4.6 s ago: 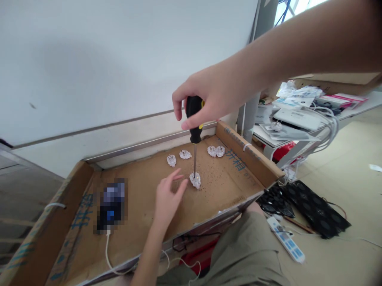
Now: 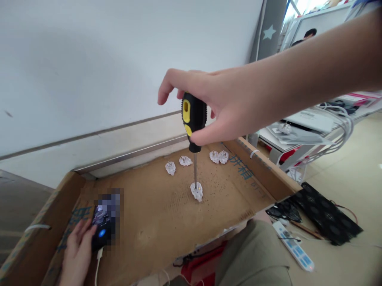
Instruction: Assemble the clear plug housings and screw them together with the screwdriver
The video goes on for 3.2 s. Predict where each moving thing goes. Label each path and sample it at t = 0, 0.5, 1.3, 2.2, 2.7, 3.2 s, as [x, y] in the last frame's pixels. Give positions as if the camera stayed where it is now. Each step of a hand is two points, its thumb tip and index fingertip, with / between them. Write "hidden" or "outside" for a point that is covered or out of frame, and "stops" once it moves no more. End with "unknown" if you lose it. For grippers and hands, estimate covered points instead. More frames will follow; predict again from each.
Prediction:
black and yellow screwdriver: [195, 131] [206, 120] hidden hidden hidden [259, 134]
left hand: [93, 224]/[85, 217] [201, 191]/[199, 183] [202, 195]/[197, 182] [190, 186]/[191, 183] [193, 188]/[191, 179] [183, 185]/[183, 177]
right hand: [192, 133]/[169, 105] [192, 127]/[179, 101] unknown

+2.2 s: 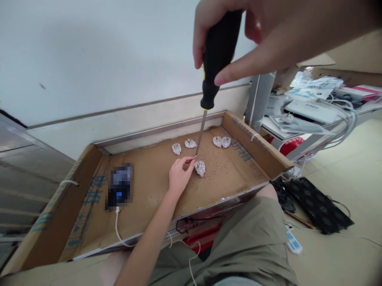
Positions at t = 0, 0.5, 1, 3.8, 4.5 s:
black and yellow screwdriver: hidden hidden [260, 120] [232, 181] [230, 168]
left hand: [193, 162]/[193, 160] [196, 162]/[194, 156] [187, 159]/[187, 154] unknown

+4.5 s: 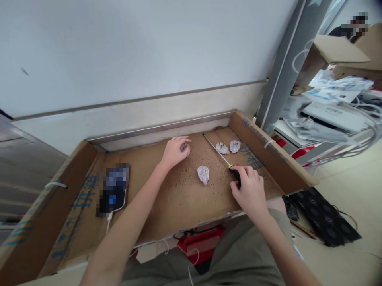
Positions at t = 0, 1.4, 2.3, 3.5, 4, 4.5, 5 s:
white plug body: [204, 174] [201, 164] [201, 170] stops
clear plug housing cover: hidden hidden [197, 158] [200, 155] [208, 156] [211, 156] [210, 162]
left hand: [188, 147]/[192, 144] [203, 175]/[198, 155] [195, 164]/[196, 163] [192, 162]/[192, 163] [183, 159]/[185, 158] [186, 163]/[187, 161] [188, 163]/[188, 164]
right hand: [235, 180]/[230, 170] [196, 161]/[198, 159] [199, 158]/[200, 158] [202, 154]/[201, 154] [204, 155]/[207, 154] [209, 157]/[210, 153] [239, 182]/[237, 174]

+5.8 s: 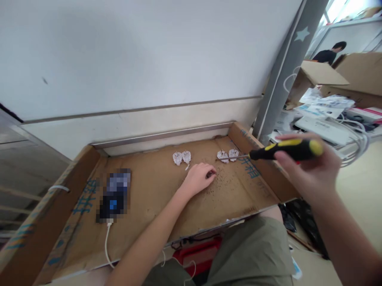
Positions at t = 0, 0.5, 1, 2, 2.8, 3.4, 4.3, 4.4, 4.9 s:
black and yellow screwdriver: [275, 152] [296, 133] [280, 131] [273, 127] [251, 110] [256, 113] [247, 115] [245, 115] [242, 114]
right hand: [268, 155]/[276, 142] [344, 84]/[304, 119] [297, 97]/[280, 120] [284, 95]/[269, 116] [266, 75]/[242, 94] [281, 91]/[244, 116] [245, 104]/[240, 112] [232, 108]/[232, 107] [234, 119]/[229, 103]

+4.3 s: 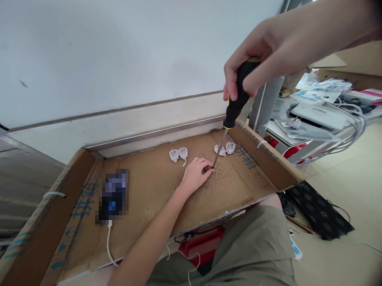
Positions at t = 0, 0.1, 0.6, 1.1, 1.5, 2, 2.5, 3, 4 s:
black and yellow screwdriver: [235, 105] [233, 105] [232, 104] [230, 105] [229, 106] [232, 107] [230, 113] [231, 109] [230, 104]
right hand: [233, 93]/[229, 103] [220, 98]/[221, 98] [224, 110]/[218, 94] [230, 109]/[220, 106] [232, 114]/[220, 109] [232, 113]/[225, 109] [231, 118]/[222, 116] [234, 112]/[221, 109] [220, 109]/[219, 101]

